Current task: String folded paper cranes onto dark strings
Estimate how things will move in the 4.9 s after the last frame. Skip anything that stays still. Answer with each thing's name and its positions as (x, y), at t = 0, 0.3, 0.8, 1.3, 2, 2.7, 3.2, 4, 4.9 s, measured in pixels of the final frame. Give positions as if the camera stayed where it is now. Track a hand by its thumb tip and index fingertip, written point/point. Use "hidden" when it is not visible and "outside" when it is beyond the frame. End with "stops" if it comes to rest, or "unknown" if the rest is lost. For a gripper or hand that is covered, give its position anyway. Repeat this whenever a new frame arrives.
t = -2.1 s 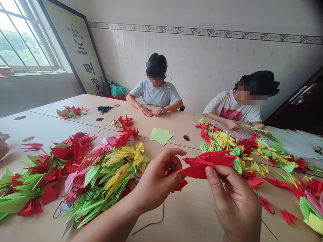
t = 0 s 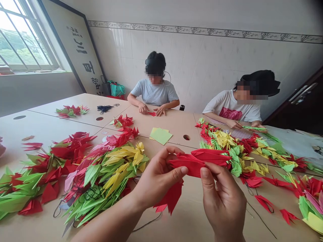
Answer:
bunch of red paper cranes on a dark string: (197, 165) (196, 163) (196, 168) (193, 178) (188, 172) (189, 166) (198, 173) (206, 179) (191, 189)
left hand: (189, 166)/(183, 158) (183, 157)/(179, 152) (182, 160)/(178, 150) (182, 159)/(176, 147) (183, 159)/(182, 150) (193, 176)/(183, 147) (195, 180)/(191, 151) (196, 181)/(198, 176) (189, 169)/(189, 167)
right hand: (201, 169)/(199, 166) (202, 167)/(199, 160) (200, 172)/(229, 170) (201, 183)/(199, 176) (195, 173)/(188, 173) (192, 166)/(191, 153) (207, 162)/(206, 155) (222, 162)/(217, 157) (209, 195)/(211, 196)

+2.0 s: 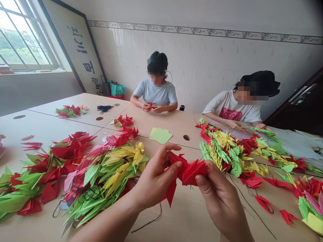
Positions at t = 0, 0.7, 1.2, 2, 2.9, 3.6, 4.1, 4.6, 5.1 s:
bunch of red paper cranes on a dark string: (188, 173) (189, 166) (198, 174) (206, 179) (191, 189) (206, 184) (212, 180) (202, 183) (191, 181)
left hand: (183, 160)/(182, 150) (193, 176)/(184, 148) (195, 181)/(192, 152) (196, 181)/(198, 176) (189, 169)/(189, 167) (189, 195)/(194, 163) (177, 193)/(192, 166) (194, 177)/(199, 172) (193, 172)/(188, 178)
right hand: (195, 174)/(188, 173) (193, 166)/(191, 153) (207, 162)/(207, 155) (222, 162)/(218, 157) (209, 196)/(211, 197) (229, 174)/(227, 167) (240, 176)/(241, 169) (217, 190)/(218, 184) (209, 186)/(204, 185)

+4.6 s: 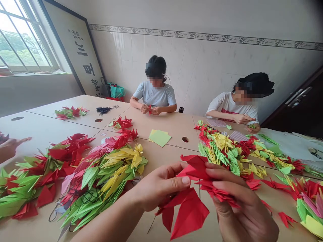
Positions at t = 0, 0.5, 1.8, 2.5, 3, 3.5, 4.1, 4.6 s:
bunch of red paper cranes on a dark string: (199, 185) (189, 183) (188, 178) (189, 180) (187, 177) (189, 177) (189, 182) (194, 177)
left hand: (191, 179)/(196, 173) (190, 174)/(185, 180) (190, 170)/(193, 176) (192, 174)/(190, 181) (190, 170)/(186, 179) (190, 170)/(188, 179) (183, 164)/(178, 166) (186, 175)/(183, 157)
right hand: (214, 191)/(214, 185) (205, 187)/(201, 187) (197, 182)/(194, 177) (192, 176)/(196, 190) (189, 175)/(201, 193) (188, 174)/(192, 185) (190, 180)/(180, 179) (200, 171)/(196, 179)

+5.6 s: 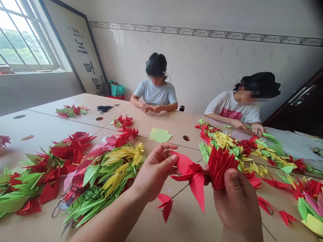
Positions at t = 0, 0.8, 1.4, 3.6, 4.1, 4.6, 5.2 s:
bunch of red paper cranes on a dark string: (211, 171) (199, 170) (202, 173) (207, 174) (209, 171) (230, 165) (249, 169)
left hand: (179, 155)/(176, 150) (190, 168)/(189, 162) (183, 163)/(178, 164) unknown
right hand: (230, 168)/(211, 170) (203, 171)/(196, 172) (219, 165)/(200, 170) (214, 176)/(207, 172) (217, 173)/(210, 176) (242, 169)/(226, 165) (266, 177)/(245, 175)

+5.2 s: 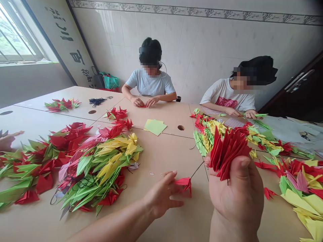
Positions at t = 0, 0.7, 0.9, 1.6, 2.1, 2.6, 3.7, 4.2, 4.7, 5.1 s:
bunch of red paper cranes on a dark string: (228, 150) (253, 166) (238, 167) (181, 209) (193, 202) (191, 204) (200, 184) (202, 180) (190, 185) (185, 184)
left hand: (176, 170)/(176, 174) (174, 154)/(167, 146) (167, 151)/(162, 143) (156, 192)/(169, 199) (162, 183)/(162, 178) (176, 196)/(183, 191) (115, 144)/(115, 146) (31, 143)/(13, 152) (176, 181)/(181, 175) (166, 164)/(172, 183)
right hand: (242, 155)/(224, 156) (282, 174)/(244, 166) (255, 178)/(233, 169) (187, 218)/(179, 218) (200, 204)/(194, 202) (201, 208)/(195, 209) (209, 185)/(210, 174) (215, 175)/(214, 164) (193, 193)/(192, 179) (183, 186)/(185, 175)

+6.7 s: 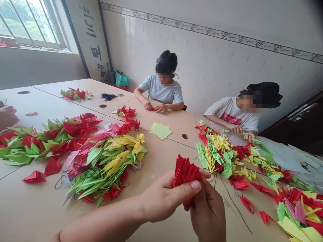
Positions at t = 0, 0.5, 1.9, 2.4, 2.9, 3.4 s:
bunch of red paper cranes on a dark string: (187, 177) (183, 167) (186, 169) (188, 171) (190, 175) (192, 180)
left hand: (203, 182)/(212, 179) (198, 177)/(201, 171) (194, 172)/(194, 167) (194, 173)/(192, 179) (204, 188)/(198, 194) (179, 157)/(189, 189)
right hand: (196, 181)/(182, 178) (190, 177)/(191, 170) (205, 186)/(209, 176) (203, 185)/(201, 180) (203, 188)/(206, 168) (207, 197)/(207, 192)

